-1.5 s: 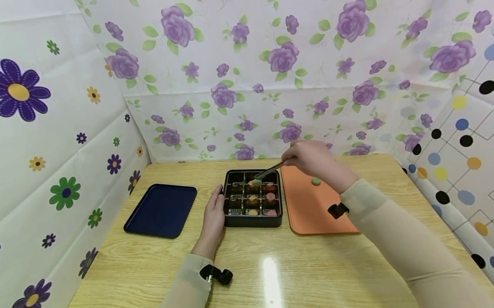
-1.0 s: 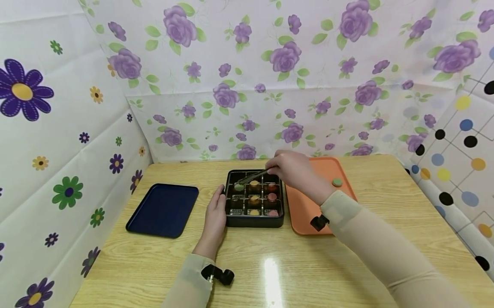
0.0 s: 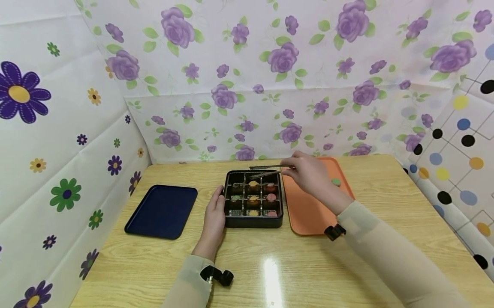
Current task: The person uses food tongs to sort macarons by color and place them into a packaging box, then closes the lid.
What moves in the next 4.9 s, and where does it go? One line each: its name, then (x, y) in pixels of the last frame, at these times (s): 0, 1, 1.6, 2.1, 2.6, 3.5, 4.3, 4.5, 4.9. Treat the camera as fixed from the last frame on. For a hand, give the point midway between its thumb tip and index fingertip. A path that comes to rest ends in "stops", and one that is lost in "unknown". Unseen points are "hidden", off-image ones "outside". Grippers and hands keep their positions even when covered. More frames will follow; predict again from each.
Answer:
metal food tongs: (272, 169) (326, 173) (337, 179) (339, 183) (340, 184) (326, 180) (287, 186) (277, 190) (259, 200)
green macaron: (317, 181) (317, 181) (317, 181) (317, 181) (316, 182) (301, 177) (264, 185) (254, 191) (238, 201)
right hand: (278, 169) (328, 176) (338, 183) (339, 186) (339, 186) (327, 183) (291, 187) (281, 190) (265, 196)

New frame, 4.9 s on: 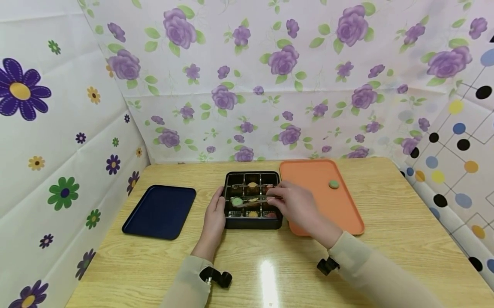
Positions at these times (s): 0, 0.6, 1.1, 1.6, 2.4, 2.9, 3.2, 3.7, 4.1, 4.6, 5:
metal food tongs: (259, 201) (255, 205) (266, 198) (297, 188) (329, 186) (345, 188) (352, 186) (356, 189) (357, 189) (357, 190) (353, 186)
green macaron: (237, 202) (235, 213) stops
right hand: (264, 197) (261, 201) (273, 197) (300, 190) (331, 189) (346, 191) (352, 190) (357, 191) (356, 193) (356, 194) (353, 191)

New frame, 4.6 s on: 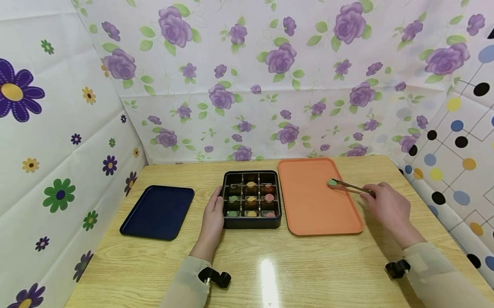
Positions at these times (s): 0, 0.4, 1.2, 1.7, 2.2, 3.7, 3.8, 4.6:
metal food tongs: (355, 188) (351, 185) (310, 180) (281, 180) (259, 176) (292, 171) (301, 172) (341, 175)
green macaron: (333, 182) (329, 180) (289, 177) (259, 178) (238, 177) (235, 185) stops
right hand: (355, 192) (351, 189) (313, 183) (284, 180) (261, 177) (292, 176) (300, 176) (338, 182)

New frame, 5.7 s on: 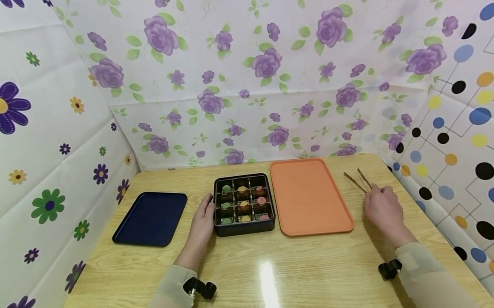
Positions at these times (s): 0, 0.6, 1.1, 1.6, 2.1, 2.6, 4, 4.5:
metal food tongs: (363, 184) (364, 190) (367, 197) stops
left hand: (210, 195) (204, 192) (199, 192) (188, 195) (178, 196) (164, 199) (127, 202) (126, 204)
right hand: (365, 189) (364, 202) (350, 189) (315, 180) (275, 183) (247, 194) (181, 232) (173, 238)

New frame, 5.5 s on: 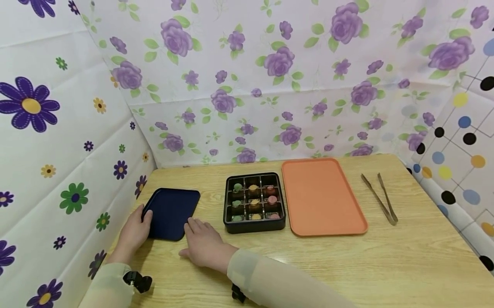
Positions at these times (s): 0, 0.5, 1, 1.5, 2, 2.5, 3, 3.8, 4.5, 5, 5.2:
navy blue box lid: (167, 214) (167, 214) (166, 216) (166, 217) (165, 214) (170, 199) (193, 189) (226, 174) (243, 165) (246, 164) (247, 161)
left hand: (146, 205) (144, 207) (138, 209) (136, 208) (132, 204) (134, 190) (159, 179) (194, 166) (211, 164) (215, 165) (215, 166)
right hand: (181, 235) (181, 235) (183, 233) (184, 232) (183, 226) (190, 205) (214, 189) (249, 174) (266, 163) (273, 161) (274, 162)

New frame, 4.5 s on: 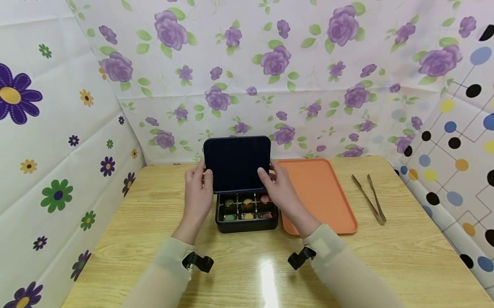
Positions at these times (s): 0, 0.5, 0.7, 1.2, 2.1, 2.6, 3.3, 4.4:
navy blue box lid: (238, 164) (240, 163) (242, 161) (243, 166) (245, 186) (247, 194) stops
left hand: (204, 162) (209, 164) (209, 165) (208, 168) (211, 182) (218, 190) (219, 196) (220, 186)
right hand: (261, 162) (267, 161) (269, 161) (274, 164) (267, 182) (266, 188) (266, 189) (259, 188)

